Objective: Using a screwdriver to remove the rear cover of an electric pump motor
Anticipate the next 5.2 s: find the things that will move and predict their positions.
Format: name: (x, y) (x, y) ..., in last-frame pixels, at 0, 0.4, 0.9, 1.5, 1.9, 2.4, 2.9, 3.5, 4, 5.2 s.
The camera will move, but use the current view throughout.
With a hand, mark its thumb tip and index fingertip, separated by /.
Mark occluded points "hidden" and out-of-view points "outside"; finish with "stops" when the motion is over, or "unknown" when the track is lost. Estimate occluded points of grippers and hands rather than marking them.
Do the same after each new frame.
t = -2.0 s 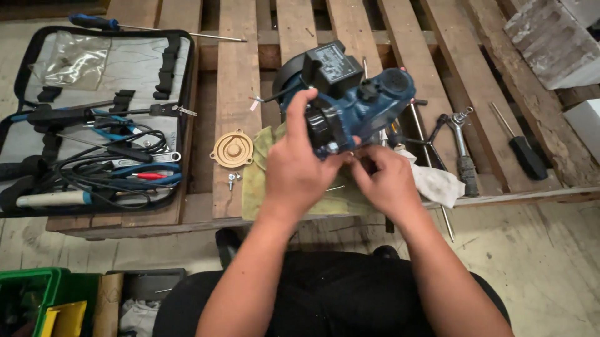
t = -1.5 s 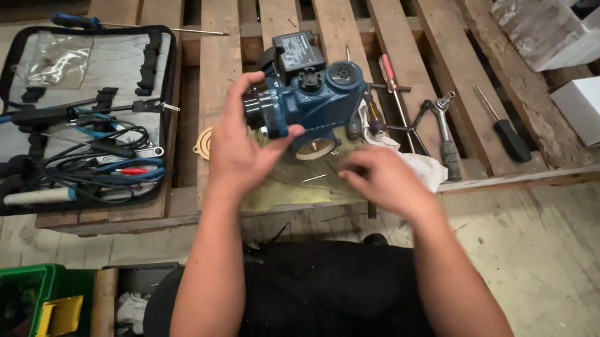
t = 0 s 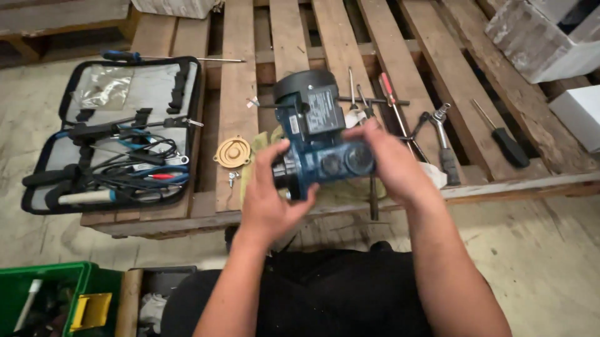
blue electric pump motor: (317, 139) (327, 143) (348, 157) (325, 146) (319, 145) (324, 147) stops
black round vented fan cover: (304, 84) (310, 89) (345, 100) (328, 93) (321, 96) (315, 101) (313, 109) (309, 109) (314, 102) (314, 102)
small silver metal pin: (320, 179) (320, 179) (320, 179) (320, 179) (320, 179) (320, 179) (320, 179) (320, 179) (320, 179) (390, 175)
left hand: (315, 190)/(285, 144) (318, 191)/(302, 164) (353, 219)/(326, 187) (313, 209)/(299, 181) (314, 209)/(298, 184) (336, 209)/(313, 198) (370, 204)/(344, 192) (358, 201)/(331, 197) (244, 113)/(250, 105) (144, 116)/(149, 101)
right hand: (369, 125)/(334, 139) (372, 129)/(355, 161) (385, 97)/(361, 98) (340, 122)/(357, 63) (335, 120)/(340, 73) (340, 101)/(327, 69) (328, 90)/(289, 69) (361, 68)/(343, 79) (481, 131)/(478, 133) (394, 187)/(404, 192)

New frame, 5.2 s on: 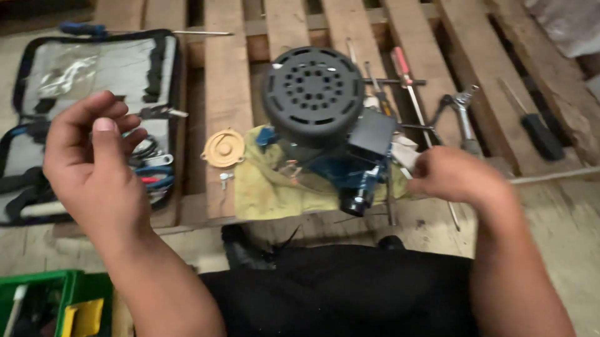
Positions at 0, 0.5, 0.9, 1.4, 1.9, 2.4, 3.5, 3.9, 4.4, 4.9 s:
black-handled screwdriver: (113, 157) (113, 157) (113, 157) (113, 157) (77, 157) (30, 159) (472, 115) (454, 121) (447, 126) (446, 125)
small silver metal pin: (406, 173) (381, 204) (353, 238) (259, 187) stops
left hand: (100, 121)/(105, 101) (358, 267)/(362, 257) (325, 250)/(319, 248) (240, 193)/(238, 191) (153, 156)/(132, 155) (42, 154)/(34, 140) (351, 140)/(374, 79) (354, 133)/(371, 75) stops
right hand: (410, 186)/(421, 191) (406, 245)/(408, 246) (364, 250)/(364, 250) (389, 211)/(382, 191) (408, 203)/(402, 184) (422, 186)/(415, 172) (476, 104)/(516, 106) (462, 117)/(491, 118) (457, 122)/(485, 122) (455, 124)/(484, 124)

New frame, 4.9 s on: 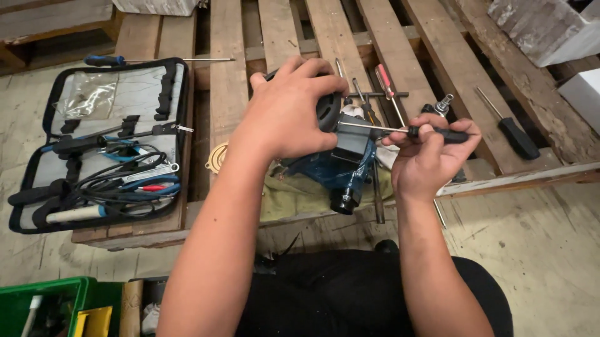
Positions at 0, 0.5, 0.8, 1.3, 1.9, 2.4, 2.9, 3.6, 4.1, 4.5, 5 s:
black-handled screwdriver: (420, 132) (415, 143) (424, 140) (419, 137) (455, 119) (297, 28) (118, 146) (134, 171) (146, 187) (139, 188) (157, 197)
left hand: (330, 141)/(346, 93) (329, 141)/(346, 93) (331, 140)/(345, 90) (338, 147)/(343, 69) (331, 148)/(302, 55) (269, 146)/(248, 87) (260, 147)/(239, 110) (264, 134)/(252, 119) (248, 139)/(247, 136) (245, 148)/(253, 136) (176, 212)/(178, 168)
right hand: (427, 130)/(451, 129) (435, 134)/(429, 159) (434, 146)/(441, 134) (445, 125)/(435, 130) (483, 107)/(493, 111) outside (114, 164)/(111, 168) (145, 194)/(129, 190) (157, 210)/(151, 196) (187, 205)/(160, 181) (189, 205)/(180, 191)

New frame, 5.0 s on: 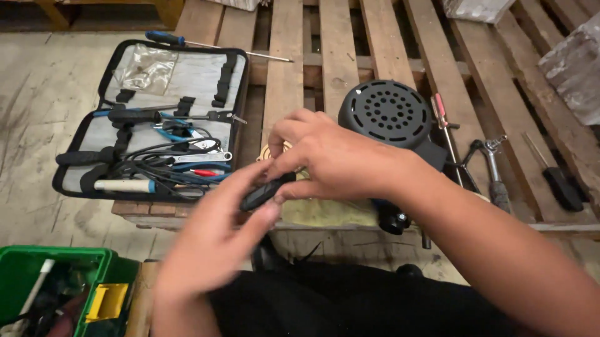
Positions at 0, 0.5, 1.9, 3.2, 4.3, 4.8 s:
black round vented fan cover: (386, 114) (376, 123) (376, 119) (377, 117) (459, 91) (504, 131)
black-handled screwdriver: (269, 190) (284, 181) (270, 174) (274, 179) (240, 177) (324, 108)
left hand: (275, 208)/(274, 163) (278, 200)/(275, 180) (261, 175)/(258, 188) (270, 191)/(255, 182) (220, 179)/(234, 202) (339, 121)/(340, 128)
right hand: (280, 202)/(266, 186) (371, 96)/(357, 78) (370, 158)/(357, 85) (370, 154)/(357, 84) (506, 97)/(449, 69) (546, 140)/(499, 108)

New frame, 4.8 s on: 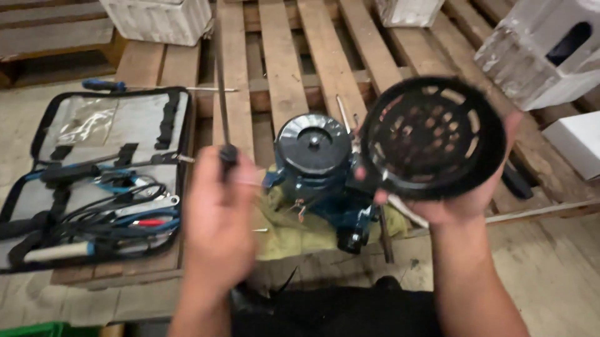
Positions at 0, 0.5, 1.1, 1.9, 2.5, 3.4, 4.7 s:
black round vented fan cover: (433, 139) (337, 158) (371, 211) (305, 176) (202, 142) (237, 181) (235, 181)
black-handled screwdriver: (228, 154) (254, 166) (262, 252) (202, 200) (155, 146) (193, 161) (286, 332)
left hand: (244, 165)/(251, 171) (277, 144)/(266, 173) (301, 208)/(277, 230) (236, 182)/(230, 201) (177, 147)/(164, 156) (212, 174)/(198, 176) outside/(287, 325)
right hand: (460, 149)/(419, 120) (426, 184)/(370, 172) (426, 220)/(420, 180) (421, 167)/(396, 144) (312, 178)/(306, 148) (330, 162)/(325, 145) (463, 326)/(457, 319)

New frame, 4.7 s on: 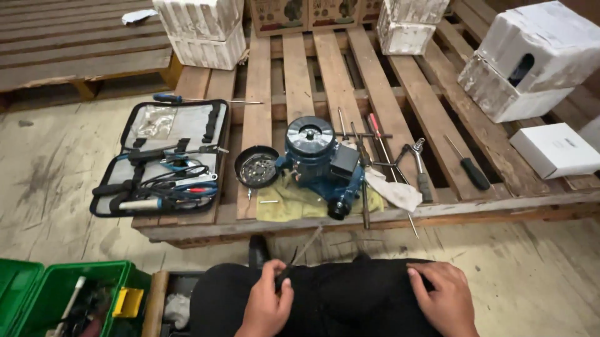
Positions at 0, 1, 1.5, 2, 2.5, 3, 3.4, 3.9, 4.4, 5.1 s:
black-handled screwdriver: (284, 272) (326, 56) (305, 65) (306, 66) (312, 72) (295, 71) (309, 79) (301, 77) (291, 78) (310, 70)
left hand: (289, 279)/(286, 269) (322, 159)/(311, 105) (322, 154)/(306, 120) (319, 154)/(307, 129) (319, 156)/(304, 127) (317, 153)/(295, 118) (319, 154)/(294, 118) (317, 157)/(287, 122) (314, 161)/(283, 120) (304, 156)/(283, 117)
right hand: (412, 272)/(410, 269) (333, 42)/(323, 29) (311, 54)/(305, 52) (310, 55)/(309, 51) (312, 58)/(315, 57) (296, 51)/(298, 62) (308, 49)/(313, 70) (312, 52)/(305, 64) (298, 55)/(292, 62) (321, 54)/(308, 67)

